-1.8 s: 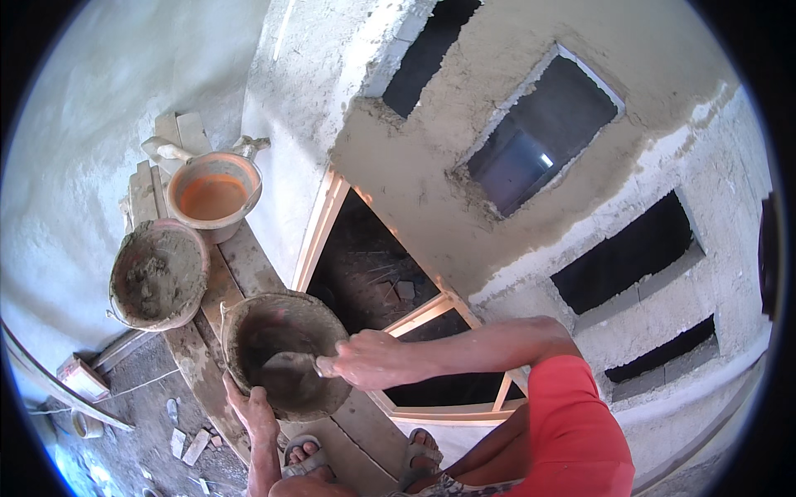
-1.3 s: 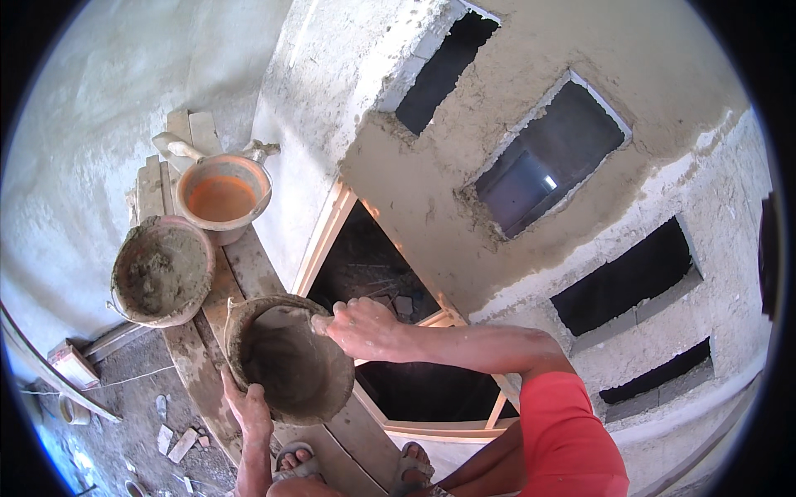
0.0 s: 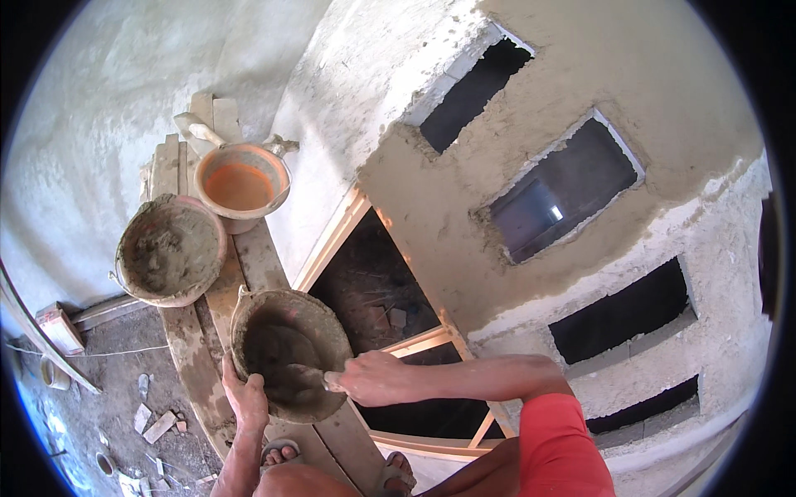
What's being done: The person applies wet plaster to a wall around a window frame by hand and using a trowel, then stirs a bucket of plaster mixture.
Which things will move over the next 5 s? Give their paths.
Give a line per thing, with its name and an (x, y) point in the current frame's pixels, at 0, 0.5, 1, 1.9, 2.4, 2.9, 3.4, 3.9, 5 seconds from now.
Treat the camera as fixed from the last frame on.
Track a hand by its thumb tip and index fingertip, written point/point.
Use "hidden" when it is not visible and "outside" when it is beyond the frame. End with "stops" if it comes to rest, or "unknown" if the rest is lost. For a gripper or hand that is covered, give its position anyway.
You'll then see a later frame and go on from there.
wooden-handled trowel: (313, 376) (305, 339) (318, 353) (319, 371) (305, 323) (318, 360) (310, 327) (308, 369) (310, 375)
right hand: (355, 383)/(343, 377) (342, 354)/(330, 343) (353, 362)/(343, 356) (342, 372)/(332, 365) (348, 347)/(337, 333) (354, 369)/(344, 363) (341, 350)/(337, 346) (345, 372)/(329, 362) (352, 385)/(332, 375)

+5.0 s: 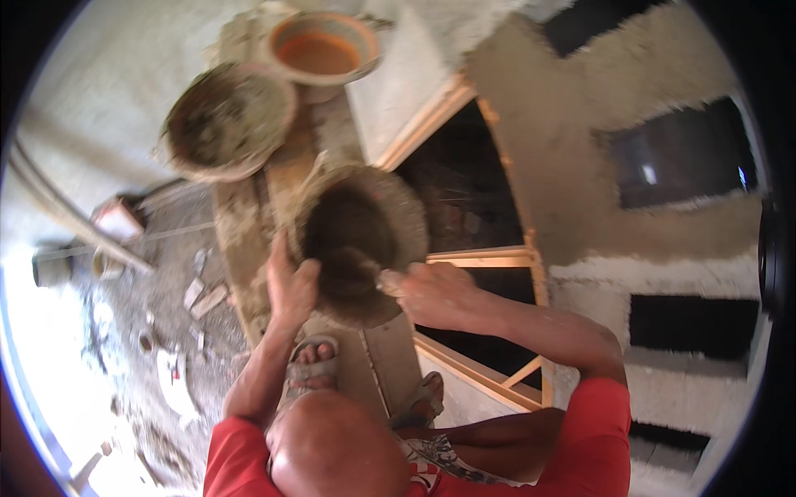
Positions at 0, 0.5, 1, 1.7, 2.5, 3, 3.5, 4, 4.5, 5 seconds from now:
wooden-handled trowel: (369, 271) (384, 253) (389, 219) (380, 229) (388, 243) (391, 219) (367, 268) (382, 219) (386, 267) (378, 274)
left hand: (313, 262)/(294, 225) (310, 266)/(300, 225) (310, 266)/(302, 227) (305, 260)/(298, 223) (308, 260)/(304, 222) (309, 262)/(306, 222) (311, 255)/(308, 221) (309, 256)/(304, 221) (325, 258)/(321, 217) (323, 262)/(320, 217)
right hand: (415, 292)/(395, 275) (417, 292)/(404, 272) (423, 256)/(418, 242) (416, 267)/(404, 242) (416, 283)/(409, 262) (426, 261)/(416, 244) (404, 289)/(391, 269) (412, 251)/(407, 231) (419, 286)/(409, 271) (411, 297)/(405, 284)

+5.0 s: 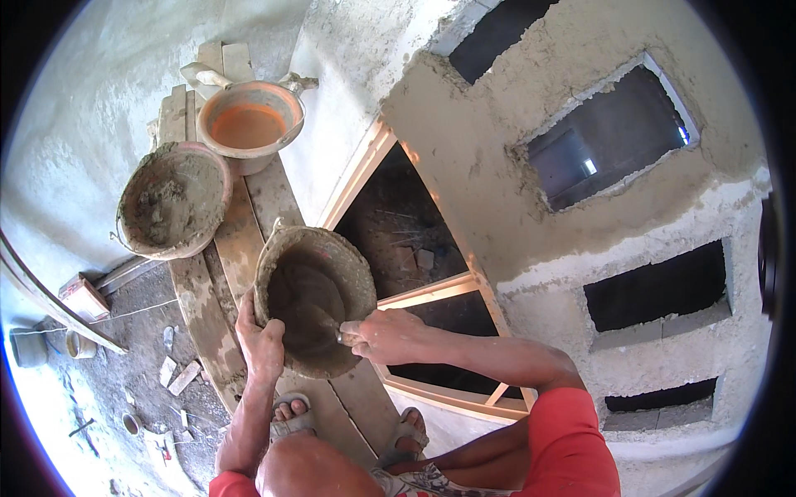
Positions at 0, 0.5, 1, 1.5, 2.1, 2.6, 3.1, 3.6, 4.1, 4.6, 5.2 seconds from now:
mortar-coated bucket: (316, 301) (314, 295) (316, 287) (312, 276) (327, 233) (307, 236) (315, 237) (314, 232) (310, 233) (313, 233) (317, 226)
wooden-handled trowel: (328, 327) (329, 295) (336, 300) (339, 257) (340, 252) (351, 219) (332, 273) (339, 263) (384, 178) (539, 79) (370, 231)
left hand: (275, 324)/(266, 284) (280, 312)/(269, 269) (277, 300)/(270, 263) (260, 286)/(258, 251) (284, 247)/(287, 211) (276, 247)/(276, 208) (283, 252)/(283, 208) (281, 246)/(284, 205) (268, 243)/(273, 209) (271, 246)/(276, 210) (292, 235)/(297, 195)
right hand: (363, 342)/(356, 332) (366, 316)/(359, 303) (359, 308)/(361, 303) (363, 281)/(355, 269) (364, 270)/(359, 260) (385, 234)/(389, 223) (364, 288)/(366, 276) (368, 289)/(375, 277) (437, 220)/(448, 191) (561, 106)/(560, 105) (412, 251)/(408, 240)

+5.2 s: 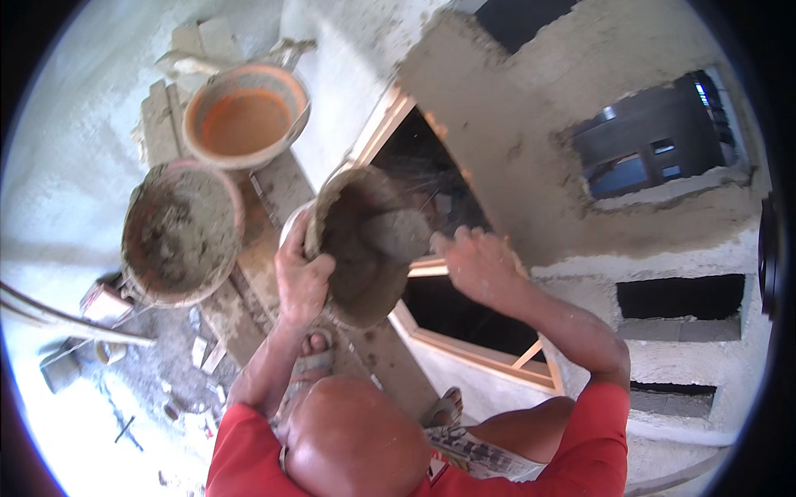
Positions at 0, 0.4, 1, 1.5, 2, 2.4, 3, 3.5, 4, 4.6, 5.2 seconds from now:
mortar-coated bucket: (354, 246) (376, 246) (352, 246) (337, 253) (376, 252) (435, 238) (390, 234) (337, 253) (358, 256) (442, 243) (414, 240)
wooden-handled trowel: (409, 236) (391, 283) (407, 242) (534, 183) (508, 222) (436, 263) (425, 241) (545, 131) (634, 143) (438, 276) (473, 232)
left hand: (329, 260)/(325, 210) (343, 261)/(342, 204) (313, 265)/(308, 219) (295, 270)/(294, 226) (334, 259)/(335, 210) (394, 241)/(409, 178) (346, 245)/(350, 193) (298, 264)/(294, 219) (324, 264)/(326, 218) (402, 243)/(416, 181) (368, 243)/(376, 188)
right hand: (457, 259)/(451, 244) (427, 298)/(421, 274) (453, 278)/(457, 256) (604, 225)/(594, 199) (561, 253)/(557, 228) (460, 282)/(456, 260) (475, 276)/(479, 252) (635, 222)/(622, 168) (667, 181)/(658, 161) (463, 290)/(458, 269) (524, 275)/(527, 244)

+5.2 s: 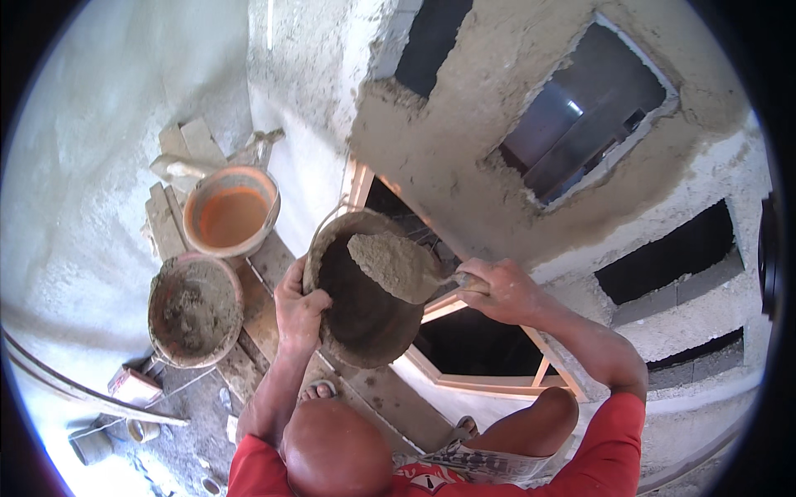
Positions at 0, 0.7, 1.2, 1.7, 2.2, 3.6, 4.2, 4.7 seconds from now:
mortar-coated bucket: (363, 288) (349, 297) (412, 271) (418, 262) (371, 262) (398, 262) (408, 265) (380, 269)
wooden-handled trowel: (413, 271) (622, 52) (457, 249) (421, 287) (437, 226) (433, 276) (422, 266) (554, 205)
left hand: (327, 298)/(326, 255) (313, 305)/(313, 267) (368, 264)/(377, 214) (369, 256)/(377, 199) (325, 270)/(325, 223) (362, 258)/(369, 212) (362, 262)/(370, 208) (334, 266)/(340, 218)
right hand: (468, 296)/(466, 268) (650, 102)/(644, 93) (505, 273)/(504, 261) (472, 307)/(469, 284) (497, 265)/(501, 239) (475, 292)/(466, 270) (469, 298)/(469, 273) (635, 239)/(622, 184)

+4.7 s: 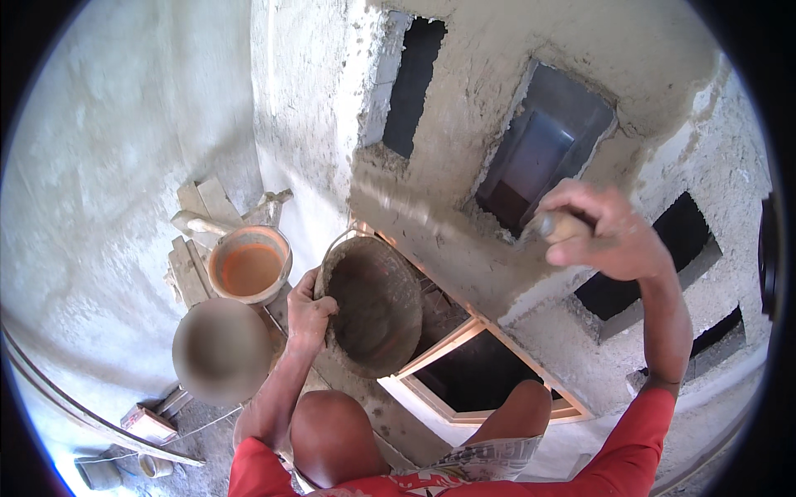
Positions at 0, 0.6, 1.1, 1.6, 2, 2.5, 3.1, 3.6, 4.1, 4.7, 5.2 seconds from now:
mortar-coated bucket: (369, 307) (365, 316) (404, 285) (389, 293) (380, 288) (348, 303) (359, 327) (396, 323) (455, 315) (493, 311) (472, 316)
wooden-handled trowel: (479, 242) (519, 173) (427, 293) (407, 307) (417, 286) (442, 117) (473, 267) (445, 317) (452, 341) (505, 312) (632, 301)
left hand: (333, 306)/(335, 269) (335, 315)/(337, 278) (365, 283)/(372, 242) (348, 288)/(350, 244) (337, 286)/(338, 244) (312, 308)/(308, 272) (324, 329)/(324, 298) (360, 315)/(371, 277) (421, 298)/(439, 257) (455, 287)/(470, 246) (436, 295)/(449, 259)
right hand: (550, 255)/(540, 214) (556, 190)/(548, 167) (468, 297)/(459, 287) (455, 323)/(451, 302) (471, 302)/(466, 277) (519, 150)/(503, 130) (504, 269)/(498, 250) (481, 330)/(478, 321) (492, 348)/(486, 341) (548, 339)/(546, 316) (671, 325)/(676, 285)

